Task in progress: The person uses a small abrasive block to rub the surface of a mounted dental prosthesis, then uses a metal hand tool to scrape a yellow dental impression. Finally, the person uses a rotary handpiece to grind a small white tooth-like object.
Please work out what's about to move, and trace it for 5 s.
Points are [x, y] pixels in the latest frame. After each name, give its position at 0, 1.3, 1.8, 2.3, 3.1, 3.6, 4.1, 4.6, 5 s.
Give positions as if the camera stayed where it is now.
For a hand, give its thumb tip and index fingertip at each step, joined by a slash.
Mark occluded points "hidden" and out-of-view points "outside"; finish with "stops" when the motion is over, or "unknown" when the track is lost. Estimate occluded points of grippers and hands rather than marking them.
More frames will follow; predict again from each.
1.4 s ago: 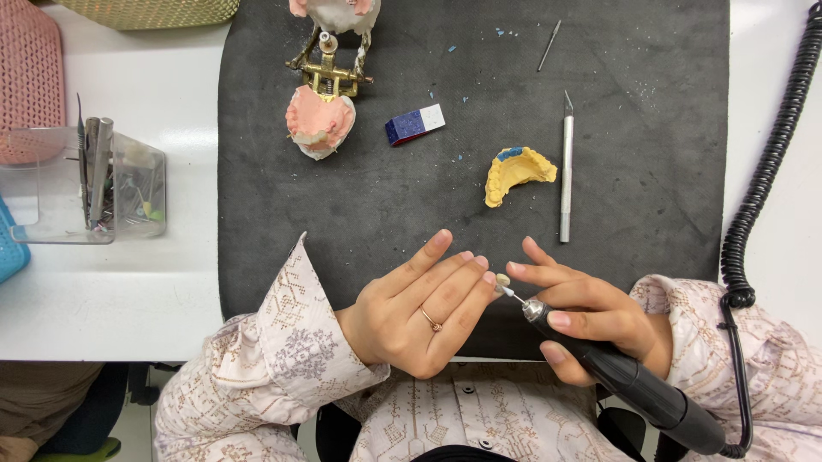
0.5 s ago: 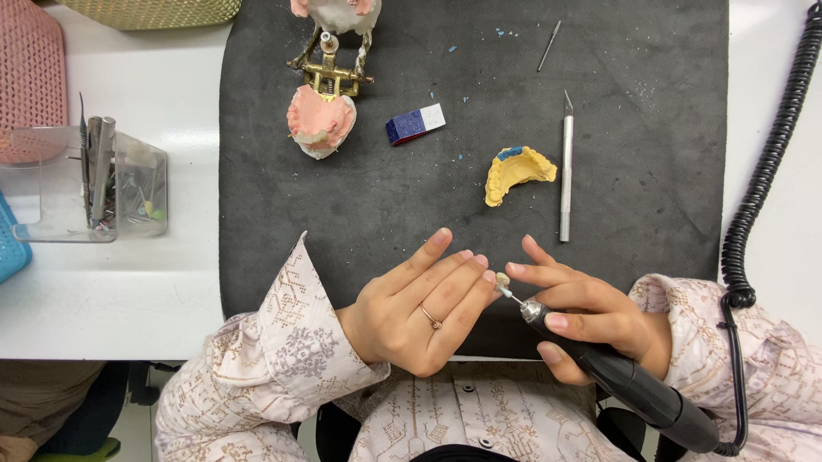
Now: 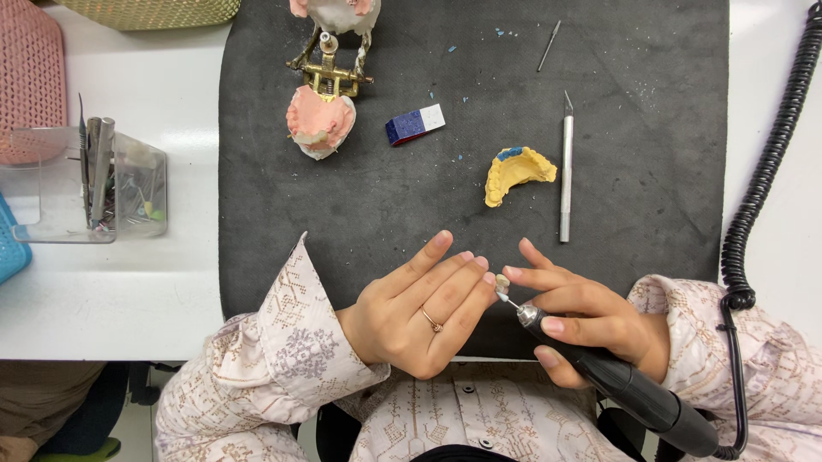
right hand: [542, 349]/[546, 322] [543, 349]/[546, 321] [545, 348]/[548, 322] [549, 344]/[559, 319] stops

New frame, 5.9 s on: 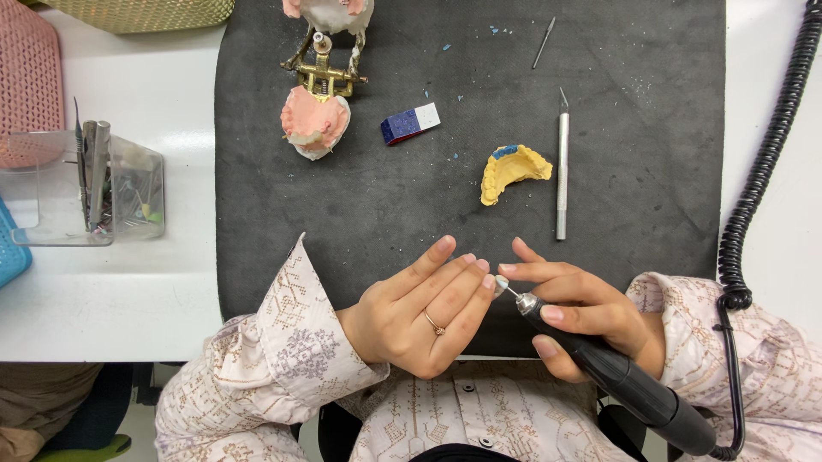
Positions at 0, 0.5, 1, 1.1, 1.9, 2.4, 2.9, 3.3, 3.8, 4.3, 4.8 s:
black rotary handpiece: [620, 377] [619, 376] [603, 365] [600, 365] [594, 367] [616, 381] [623, 375] stops
left hand: [480, 292]/[486, 279] [481, 289]/[485, 277] [484, 296]/[481, 283] [483, 293]/[482, 280] [485, 284]/[480, 266] [481, 279]/[495, 263] [489, 290]/[506, 275] stops
right hand: [537, 342]/[543, 314] [536, 340]/[546, 312] [551, 331]/[566, 305] [551, 334]/[567, 309] [545, 341]/[560, 316] [543, 344]/[558, 321] [547, 335]/[562, 308] stops

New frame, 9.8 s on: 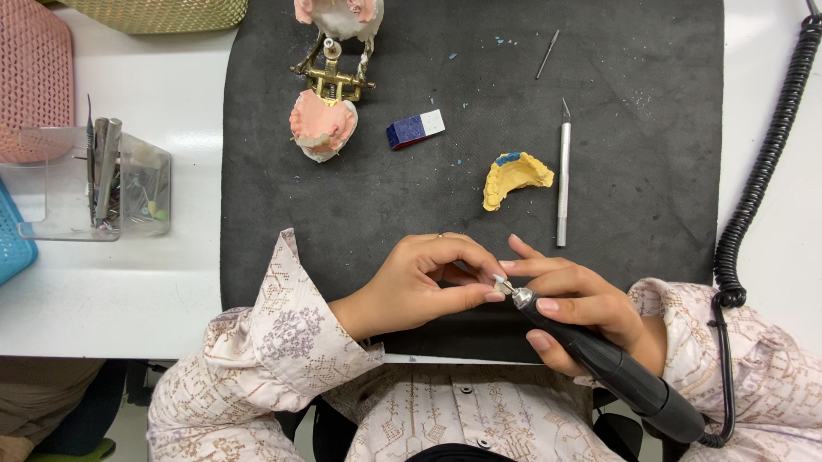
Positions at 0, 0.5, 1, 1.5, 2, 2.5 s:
left hand: [489, 295]/[496, 279] [489, 295]/[495, 278] [489, 294]/[496, 278] [490, 292]/[492, 274] [487, 293]/[482, 275] [487, 288]/[480, 272]

